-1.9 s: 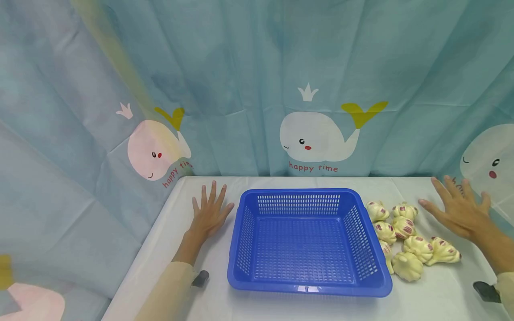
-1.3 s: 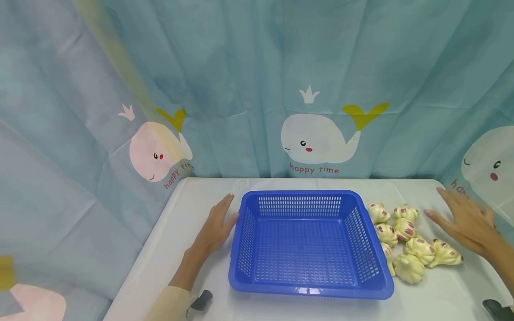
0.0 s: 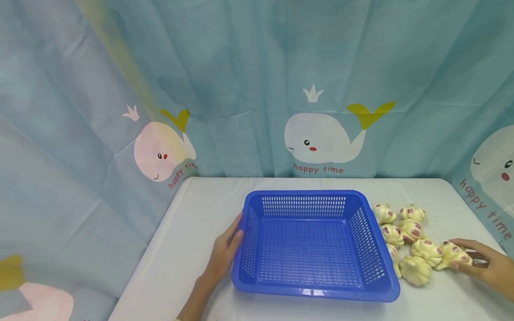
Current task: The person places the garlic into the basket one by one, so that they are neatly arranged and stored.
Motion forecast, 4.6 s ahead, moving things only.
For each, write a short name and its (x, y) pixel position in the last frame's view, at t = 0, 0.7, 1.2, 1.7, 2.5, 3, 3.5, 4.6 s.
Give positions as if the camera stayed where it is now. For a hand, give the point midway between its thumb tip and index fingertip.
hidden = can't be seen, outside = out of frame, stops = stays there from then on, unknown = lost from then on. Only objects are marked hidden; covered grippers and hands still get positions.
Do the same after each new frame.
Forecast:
garlic bulb: (455, 255) (468, 255) (468, 244) (449, 229) (409, 212) (391, 198) (373, 188) (344, 181)
right hand: (449, 254) (461, 249) (465, 240) (441, 225) (407, 210) (389, 197) (371, 186) (340, 180)

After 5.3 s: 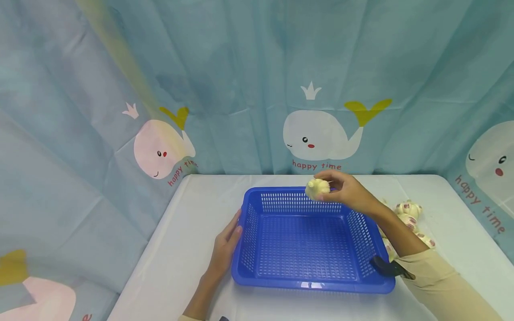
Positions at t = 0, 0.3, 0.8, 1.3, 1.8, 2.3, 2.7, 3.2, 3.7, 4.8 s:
garlic bulb: (317, 189) (310, 195) (299, 202) (292, 207) (286, 211) (280, 212) (276, 215) (274, 217) (269, 216) (269, 215)
right hand: (312, 189) (305, 195) (294, 201) (286, 208) (281, 212) (275, 214) (272, 216) (270, 219) (268, 219) (273, 214)

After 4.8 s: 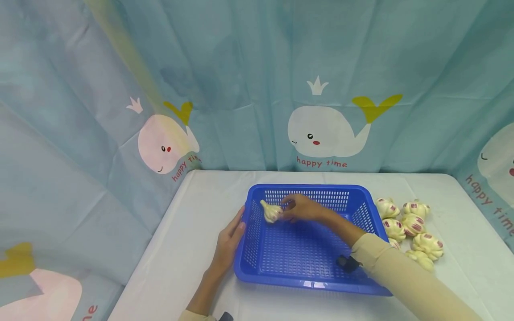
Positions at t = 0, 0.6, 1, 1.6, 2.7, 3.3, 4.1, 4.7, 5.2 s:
right hand: (276, 212) (286, 205) (295, 200) (323, 197) (374, 210) (410, 217) (438, 224) (430, 235) (427, 239)

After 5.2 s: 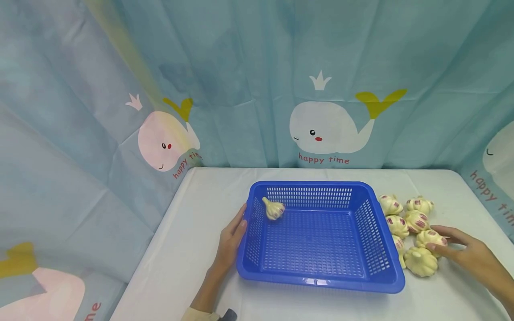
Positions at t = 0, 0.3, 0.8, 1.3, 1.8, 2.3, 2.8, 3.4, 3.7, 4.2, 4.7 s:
garlic bulb: (432, 243) (431, 241) (439, 239) (444, 235) (448, 229) (447, 228) (446, 227) (443, 223) (436, 220) (428, 214) (419, 200)
right hand: (431, 236) (429, 238) (435, 229) (434, 229) (436, 227) (435, 225) (436, 222) (436, 217) (431, 216) (425, 213) (419, 200)

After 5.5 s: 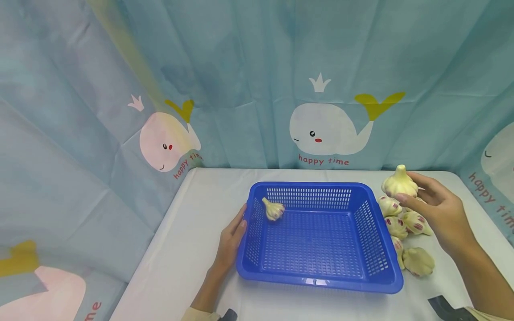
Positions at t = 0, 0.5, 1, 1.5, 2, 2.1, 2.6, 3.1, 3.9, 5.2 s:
garlic bulb: (400, 185) (387, 177) (375, 169) (362, 167) (348, 167) (345, 168) (329, 174) (318, 182) (306, 197) (294, 211)
right hand: (402, 186) (388, 179) (376, 170) (361, 168) (347, 167) (343, 168) (327, 174) (314, 183) (301, 197) (289, 212)

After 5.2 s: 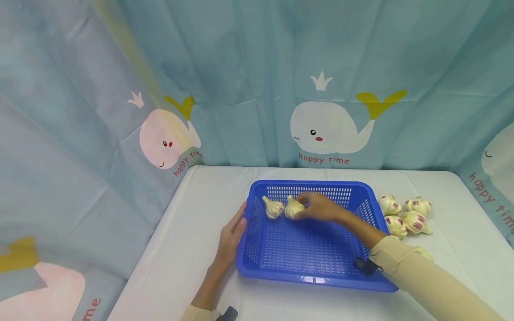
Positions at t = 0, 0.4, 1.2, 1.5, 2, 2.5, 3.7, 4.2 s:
right hand: (289, 211) (289, 214) (292, 212) (292, 212) (292, 213) (295, 205) (328, 190) (352, 194)

